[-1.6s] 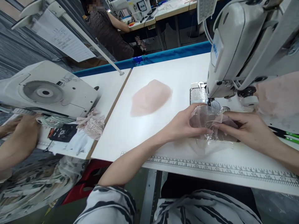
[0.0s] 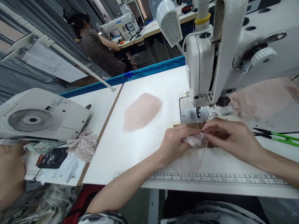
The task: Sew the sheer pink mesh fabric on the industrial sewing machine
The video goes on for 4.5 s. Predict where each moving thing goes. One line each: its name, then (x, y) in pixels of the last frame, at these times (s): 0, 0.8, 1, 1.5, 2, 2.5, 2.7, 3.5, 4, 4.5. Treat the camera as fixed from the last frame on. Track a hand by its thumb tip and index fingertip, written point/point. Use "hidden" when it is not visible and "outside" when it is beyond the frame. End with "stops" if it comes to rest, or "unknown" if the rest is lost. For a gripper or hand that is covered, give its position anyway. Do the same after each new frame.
sheer pink mesh piece: (194, 143) (194, 146) (194, 146) (198, 144) (200, 136) (201, 134) (201, 133) (202, 132) (201, 133) (198, 130)
left hand: (198, 135)/(202, 134) (199, 137)/(198, 138) (201, 138)/(199, 139) (201, 139)/(198, 137) (198, 138)/(204, 134) (200, 133)/(203, 125) (200, 132)/(202, 124) (199, 130)/(202, 122) (199, 129)/(201, 119) (191, 142)/(196, 144)
right hand: (204, 134)/(202, 135) (208, 136)/(204, 142) (209, 138)/(205, 143) (204, 135)/(205, 138) (205, 124)/(205, 127) (208, 128)/(204, 123) (208, 128)/(205, 121) (208, 125)/(206, 118) (209, 125)/(207, 118) (213, 136)/(208, 137)

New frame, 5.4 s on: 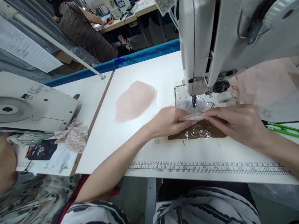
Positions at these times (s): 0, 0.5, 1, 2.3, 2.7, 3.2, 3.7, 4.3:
sheer pink mesh piece: (193, 116) (191, 114) (192, 112) (187, 106) (185, 104) (184, 102) (185, 99) (190, 118)
left hand: (196, 123)/(186, 131) (195, 134)/(200, 127) (192, 133)/(199, 123) (190, 124)/(197, 117) (189, 121)/(196, 114) (190, 118)/(196, 111) (198, 126)/(193, 108) (183, 114)/(190, 109)
right hand: (209, 117)/(204, 116) (208, 128)/(201, 129) (209, 123)/(201, 125) (205, 116)/(198, 116) (205, 113)/(198, 114) (206, 113)/(198, 112) (206, 111)/(196, 111) (197, 125)/(189, 118)

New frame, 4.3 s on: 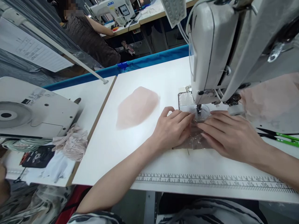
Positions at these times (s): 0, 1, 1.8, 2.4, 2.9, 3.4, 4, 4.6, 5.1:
sheer pink mesh piece: (196, 126) (199, 125) (200, 124) (200, 122) (200, 123) (200, 120) (200, 118) (197, 113) (201, 113)
left hand: (189, 123)/(195, 117) (193, 129)/(201, 121) (194, 128)/(202, 120) (197, 129)/(201, 121) (196, 131)/(199, 124) (196, 128)/(200, 120) (198, 128)/(198, 118) (199, 123)/(194, 105) (198, 125)/(197, 111)
right hand: (203, 135)/(195, 127) (205, 125)/(202, 109) (206, 125)/(199, 109) (211, 133)/(203, 130) (212, 133)/(204, 134) (212, 129)/(203, 130) (209, 131)/(201, 128) (207, 124)/(201, 116) (216, 122)/(206, 121)

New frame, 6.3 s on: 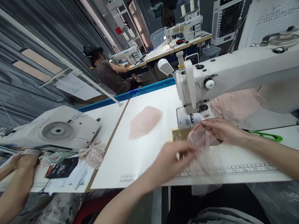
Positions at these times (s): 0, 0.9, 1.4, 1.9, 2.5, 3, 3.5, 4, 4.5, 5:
sheer pink mesh piece: (204, 157) (158, 153) (149, 118) (148, 119) (148, 119) (144, 121) stops
left hand: (199, 156)/(200, 157) (135, 136)/(136, 139) (138, 115)/(137, 109) (132, 124)/(137, 113) (130, 125)/(136, 119) (129, 120)/(133, 115) (139, 114)/(137, 107) (148, 131)/(140, 120) (143, 114)/(146, 107) (141, 120)/(141, 113)
right hand: (200, 121)/(194, 132) (176, 148)/(168, 134) (150, 108)/(153, 108) (149, 109)/(150, 107) (155, 113)/(156, 107) (175, 136)/(168, 139) (172, 136)/(164, 126) (156, 123)/(160, 112) stops

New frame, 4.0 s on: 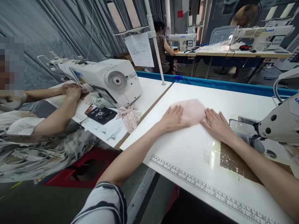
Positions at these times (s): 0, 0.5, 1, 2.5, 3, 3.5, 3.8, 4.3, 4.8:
sheer pink mesh piece: hidden hidden hidden outside outside outside outside (285, 209) (257, 194)
left hand: (191, 125)/(183, 108) (200, 105)/(198, 99) (185, 109)/(184, 102) outside outside outside (297, 211)/outside (287, 190)/(268, 175) (254, 158)/(252, 159)
right hand: (201, 121)/(206, 110) (201, 120)/(204, 110) (200, 120)/(204, 110) outside outside outside outside (287, 180)/(276, 188) (267, 160)/(261, 166)

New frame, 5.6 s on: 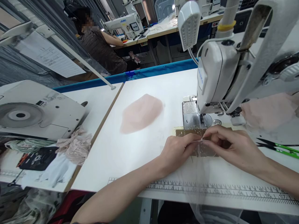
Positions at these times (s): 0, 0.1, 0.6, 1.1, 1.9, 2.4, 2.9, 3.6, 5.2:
sheer pink mesh piece: (200, 171) (200, 171) (200, 171) (199, 174) (199, 169) (200, 164) (208, 155) (208, 151) (210, 140)
left hand: (196, 140)/(200, 139) (196, 140)/(200, 140) (198, 140)/(201, 141) (203, 146)/(200, 137) (199, 143)/(195, 133) (203, 149)/(204, 143) (205, 143)/(206, 132) (205, 139)/(206, 128) (202, 146)/(198, 150)
right hand: (205, 142)/(204, 142) (204, 142)/(204, 142) (205, 144)/(203, 143) (210, 143)/(205, 144) (204, 138)/(203, 142) (206, 133)/(200, 129) (214, 135)/(208, 126) (214, 132)/(210, 123) unknown

